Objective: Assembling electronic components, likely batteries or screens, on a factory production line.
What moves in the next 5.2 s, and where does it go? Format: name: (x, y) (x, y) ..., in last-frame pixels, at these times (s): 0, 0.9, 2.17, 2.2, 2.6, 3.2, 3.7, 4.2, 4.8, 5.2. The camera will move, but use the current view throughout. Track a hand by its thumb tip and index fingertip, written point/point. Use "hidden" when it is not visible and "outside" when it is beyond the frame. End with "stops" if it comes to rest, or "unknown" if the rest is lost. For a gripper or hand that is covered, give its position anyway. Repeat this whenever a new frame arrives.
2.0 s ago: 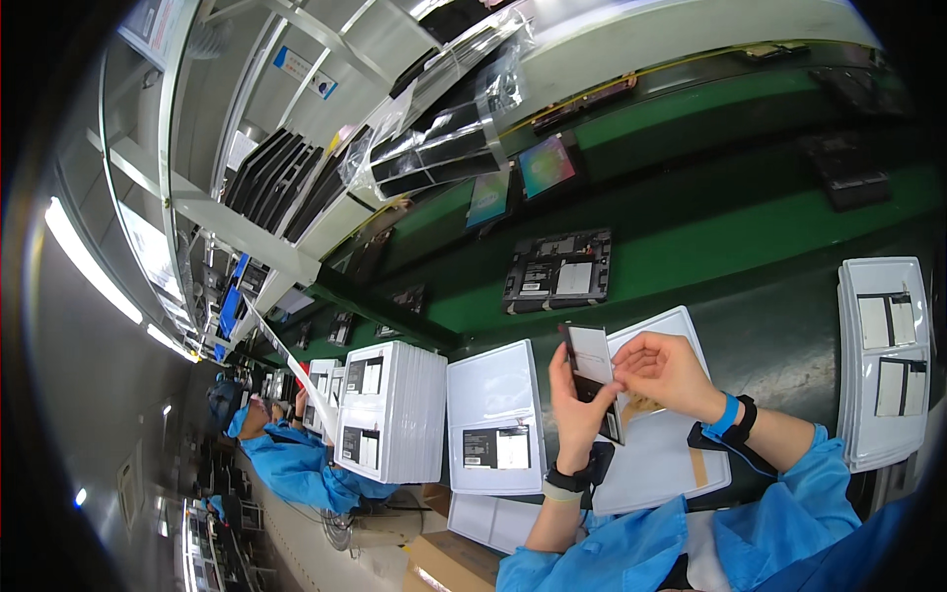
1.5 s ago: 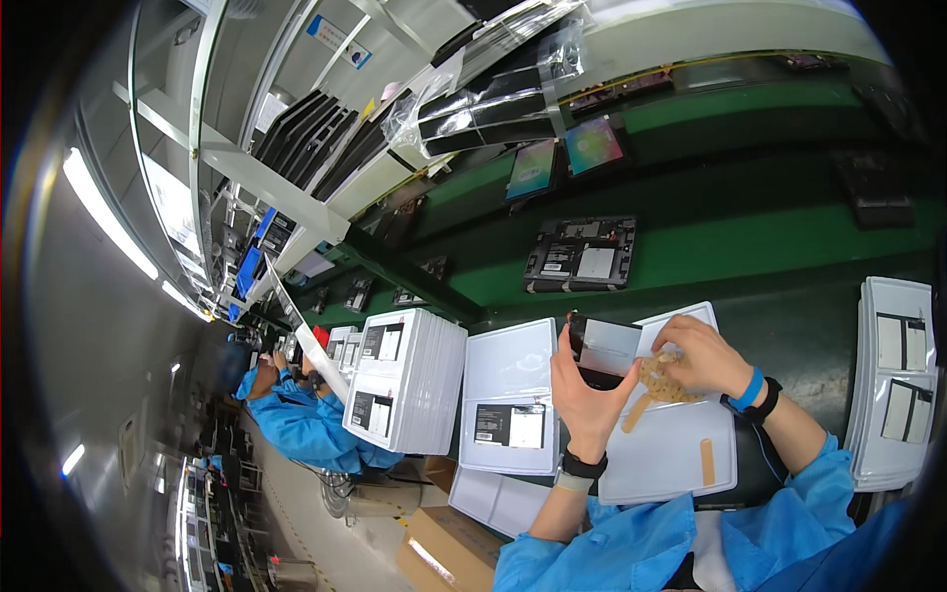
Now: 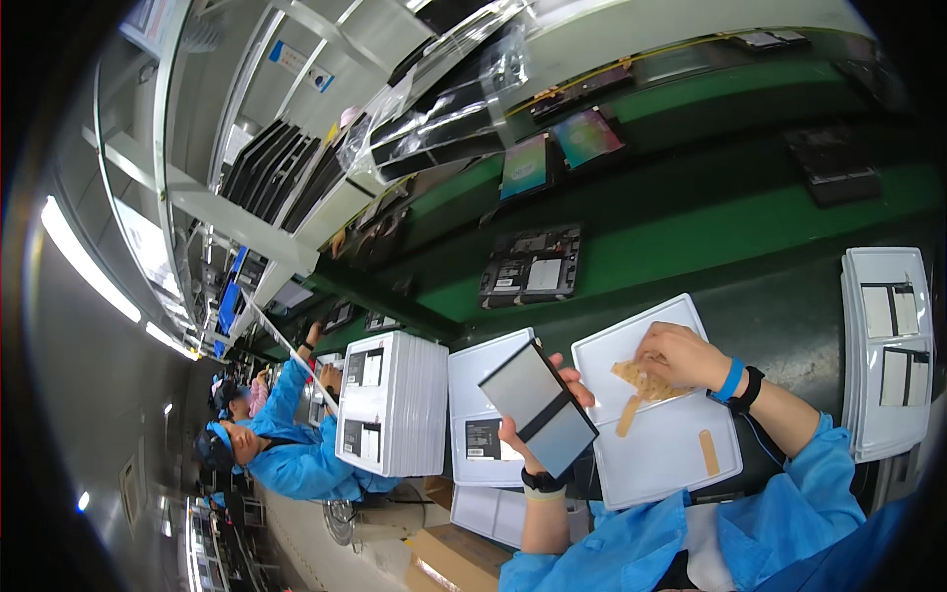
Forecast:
flat black and silver battery with white label: (537, 408) (625, 422) (663, 196) (670, 194) (763, 177) (707, 191) (690, 207) (682, 216) (671, 229) (680, 254)
black open tablet chassis: (833, 163) (833, 163) (697, 212) (697, 211) (698, 208) (672, 220) stops
left hand: (499, 421)/(556, 359) (547, 427)/(633, 378) (637, 253)/(618, 185) (645, 243)/(631, 177) (709, 233)/(671, 197) (676, 231)/(671, 210) (657, 266)/(638, 206) (648, 269)/(635, 213) (648, 265)/(631, 222) (636, 255)/(613, 217)
right hand: (649, 362)/(649, 356) (645, 350)/(618, 317) (729, 200)/(745, 175) (718, 190)/(732, 163) (771, 182)/(772, 150) (716, 202)/(708, 174) (705, 222)/(699, 188) (706, 253)/(690, 197) (662, 257)/(666, 214) (731, 294)/(730, 258)

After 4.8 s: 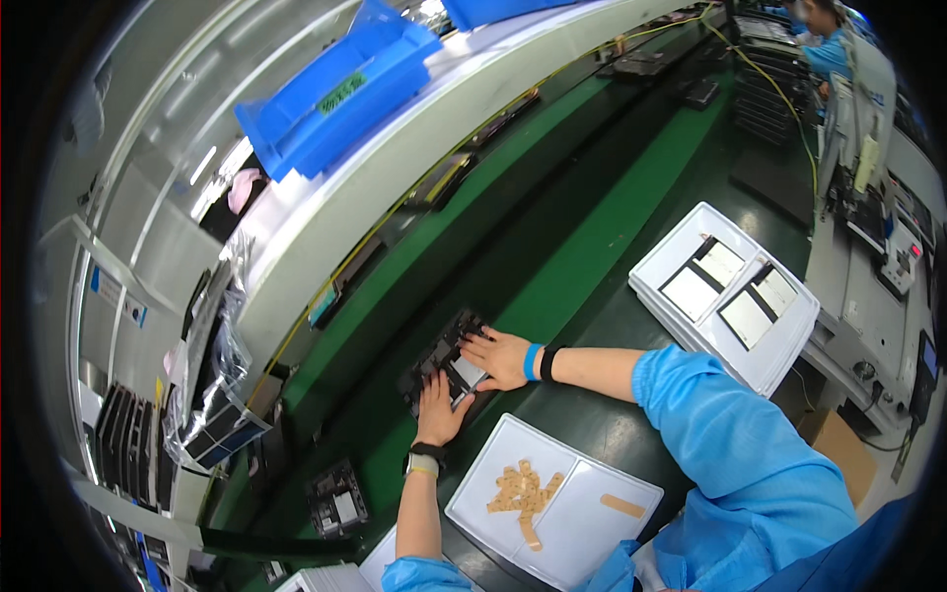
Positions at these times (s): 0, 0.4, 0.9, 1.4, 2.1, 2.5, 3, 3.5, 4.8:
flat black and silver battery with white label: (460, 376) (467, 406) stops
short stack of white battery trays: (727, 296) (727, 296) (718, 295) (727, 325) (730, 334) (727, 339) (754, 342) (708, 367) outside
left hand: (473, 400)/(439, 372) (459, 396)/(424, 374) (639, 352)/(611, 336) (705, 362)/(683, 342) (663, 303)/(642, 285) (664, 278)/(643, 275) (691, 302)/(678, 328) (592, 436)/(584, 416) outside
right hand: (479, 389)/(463, 350) (537, 402)/(522, 370) (796, 294)/(793, 279) (812, 330)/(807, 316) (811, 319)/(796, 335) (798, 387)/(775, 380) (820, 360)/(802, 353) (816, 315)/(782, 323) outside

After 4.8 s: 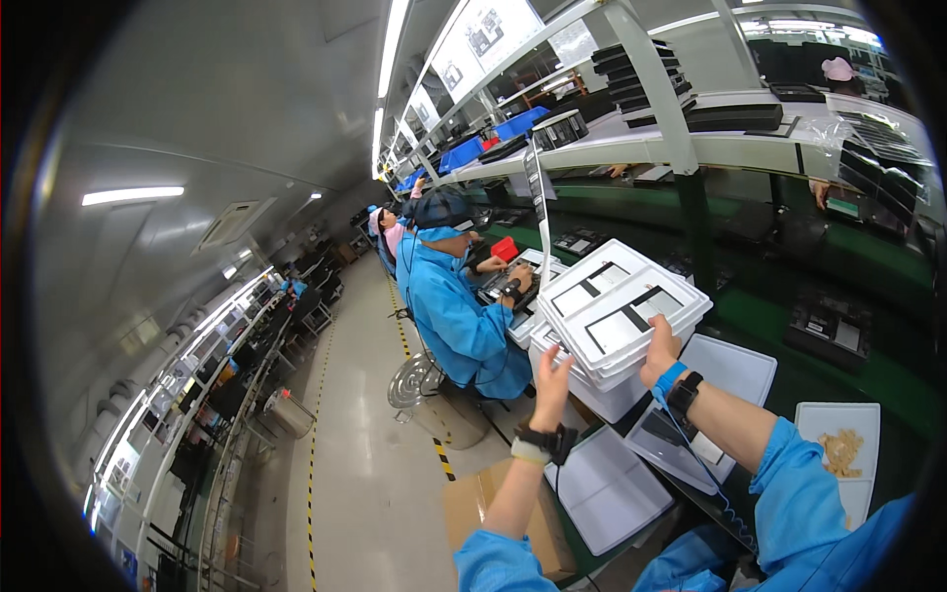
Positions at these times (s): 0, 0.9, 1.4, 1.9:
short stack of white battery trays: (618, 303) (562, 315) stops
left hand: (566, 355)/(558, 345) (519, 410)/(517, 405) (705, 453)/(701, 434) (700, 452)/(706, 417)
right hand: (650, 317)/(652, 330) (783, 498)/(771, 515) (870, 484)/(883, 469) (878, 482)/(885, 478)

